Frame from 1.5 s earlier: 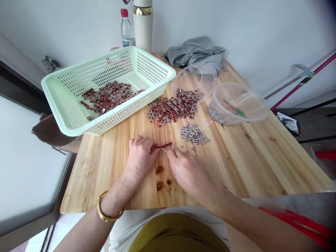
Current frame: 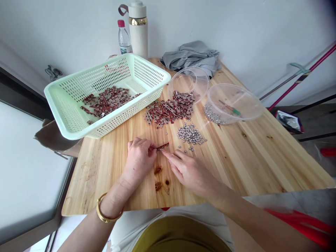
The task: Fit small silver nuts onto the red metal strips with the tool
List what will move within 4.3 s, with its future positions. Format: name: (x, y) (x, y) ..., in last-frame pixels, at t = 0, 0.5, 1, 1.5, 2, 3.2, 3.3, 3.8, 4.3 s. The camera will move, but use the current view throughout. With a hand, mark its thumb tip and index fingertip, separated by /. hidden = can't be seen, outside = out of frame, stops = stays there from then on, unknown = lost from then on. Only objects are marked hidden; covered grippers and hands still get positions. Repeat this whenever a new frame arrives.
small red-handled screwdriver: (165, 153) (172, 149) (181, 136) (167, 134) (169, 132) (178, 135) (178, 135) (173, 143) (169, 146)
red metal strip: hidden hidden hidden hidden (152, 129) (167, 138) (167, 138) (161, 145) (160, 151)
left hand: (151, 149)/(155, 150) (151, 150)/(156, 150) (147, 119)/(152, 116) (158, 124)/(160, 127) (155, 128)/(155, 132) (171, 141)/(165, 141) (170, 140)/(165, 141) (164, 148)/(166, 148) (159, 154)/(166, 155)
right hand: (173, 162)/(161, 150) (177, 157)/(167, 146) (181, 136)/(178, 137) (175, 133)/(169, 134) (174, 131)/(171, 134) (172, 138)/(170, 140) (172, 138)/(170, 140) (170, 148)/(166, 141) (168, 154)/(163, 146)

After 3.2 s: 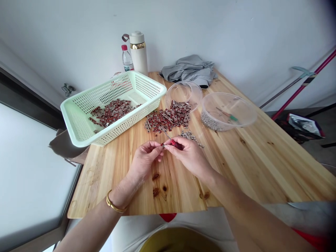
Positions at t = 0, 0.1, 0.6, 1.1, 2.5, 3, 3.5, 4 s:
small red-handled screwdriver: (173, 142) (173, 142) (168, 150) (166, 153) (166, 157) (175, 157) (183, 143) (182, 142)
red metal strip: (162, 145) (162, 145) (158, 151) (158, 158) (157, 153) (147, 144) hidden hidden
left hand: (165, 147)/(161, 148) (165, 147)/(161, 148) (160, 154)/(163, 154) (157, 160)/(163, 161) (154, 154)/(156, 155) (142, 143)/(145, 142) (160, 137)/(163, 138) (159, 130)/(161, 131)
right hand: (167, 145)/(166, 147) (167, 145)/(165, 147) (166, 154)/(162, 148) (165, 161)/(161, 153) (175, 166)/(163, 155) (182, 163)/(171, 151) (183, 144)/(181, 147) (183, 144)/(182, 147)

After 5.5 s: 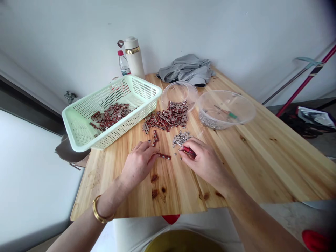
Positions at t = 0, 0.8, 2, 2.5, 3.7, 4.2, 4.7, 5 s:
small red-handled screwdriver: (186, 149) (174, 154) (174, 141) (172, 154) (174, 144) (168, 150) (168, 156) (171, 148)
right hand: (182, 150)/(184, 154) (173, 154)/(173, 158) (174, 146)/(170, 143) (180, 160)/(170, 153) (174, 145)/(173, 147) (165, 150)/(166, 153) (169, 154)/(162, 152) (171, 153)/(165, 145)

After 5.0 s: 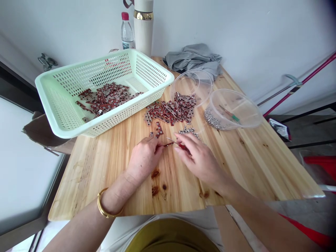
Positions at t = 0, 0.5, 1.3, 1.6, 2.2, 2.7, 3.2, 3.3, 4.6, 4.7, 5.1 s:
small red-handled screwdriver: (179, 144) (174, 148) (186, 143) (186, 139) (168, 142) (164, 144) (169, 145) (178, 143) (165, 150) (166, 150) (179, 142)
red metal strip: (167, 144) (167, 143) (167, 144) (167, 144) (161, 143) (157, 144) (160, 144) (163, 143) (163, 143) (163, 144) (162, 140)
right hand: (178, 149)/(171, 140) (181, 153)/(172, 147) (186, 146)/(179, 143) (182, 138)/(183, 141) (168, 142)/(167, 143) (163, 144)/(163, 146) (170, 148)/(163, 140) (177, 146)/(169, 139) (172, 157)/(164, 149) (172, 158)/(164, 149) (184, 150)/(175, 142)

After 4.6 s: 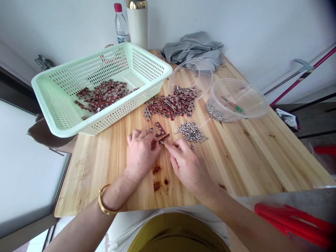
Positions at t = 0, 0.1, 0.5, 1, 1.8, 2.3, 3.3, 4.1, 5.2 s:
small red-handled screwdriver: (166, 145) (166, 145) (179, 137) (198, 144) (192, 149) (182, 147) (173, 142) (176, 131) (185, 142)
red metal strip: (163, 139) (163, 139) (161, 135) (123, 107) hidden hidden hidden hidden hidden
red metal strip: (159, 134) (159, 134) (159, 134) (159, 134) (161, 142) (163, 149) (165, 143) (166, 142) (166, 139)
left hand: (154, 142)/(155, 145) (154, 143)/(155, 146) (154, 140)/(156, 141) (123, 114)/(129, 108) (156, 142)/(157, 138) (155, 151)/(155, 152) (161, 143)/(159, 145) (157, 142)/(157, 147) (160, 140)/(158, 144)
right hand: (173, 152)/(164, 144) (173, 152)/(164, 144) (184, 144)/(176, 137) (195, 145)/(190, 143) (191, 150)/(187, 150) (188, 147)/(186, 151) (178, 142)/(171, 144) (177, 131)/(176, 133) (183, 139)/(176, 137)

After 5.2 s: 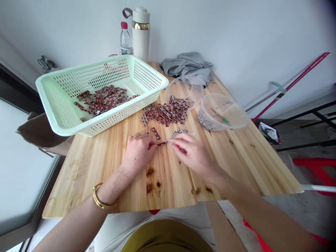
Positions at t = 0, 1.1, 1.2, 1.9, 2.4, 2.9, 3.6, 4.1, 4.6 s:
small red-handled screwdriver: (177, 146) (160, 151) (161, 154) (162, 150) (160, 149) (166, 147) (170, 145) (169, 144) (195, 149)
red metal strip: (161, 143) (153, 147) (154, 147) (160, 144) (160, 143) (160, 143) (160, 143) (160, 143) hidden
left hand: (155, 144)/(153, 148) (150, 145)/(151, 149) (151, 145)/(151, 149) (150, 147)/(152, 149) (150, 146)/(152, 149) (150, 147)/(151, 149) (150, 147)/(151, 149) (150, 147)/(152, 149) (124, 110)/(128, 100)
right hand: (176, 144)/(169, 141) (161, 149)/(158, 151) (162, 152)/(156, 150) (168, 156)/(161, 148) (168, 156)/(160, 147) (171, 154)/(163, 145) (176, 152)/(167, 143) (179, 155)/(167, 144) (191, 149)/(187, 140)

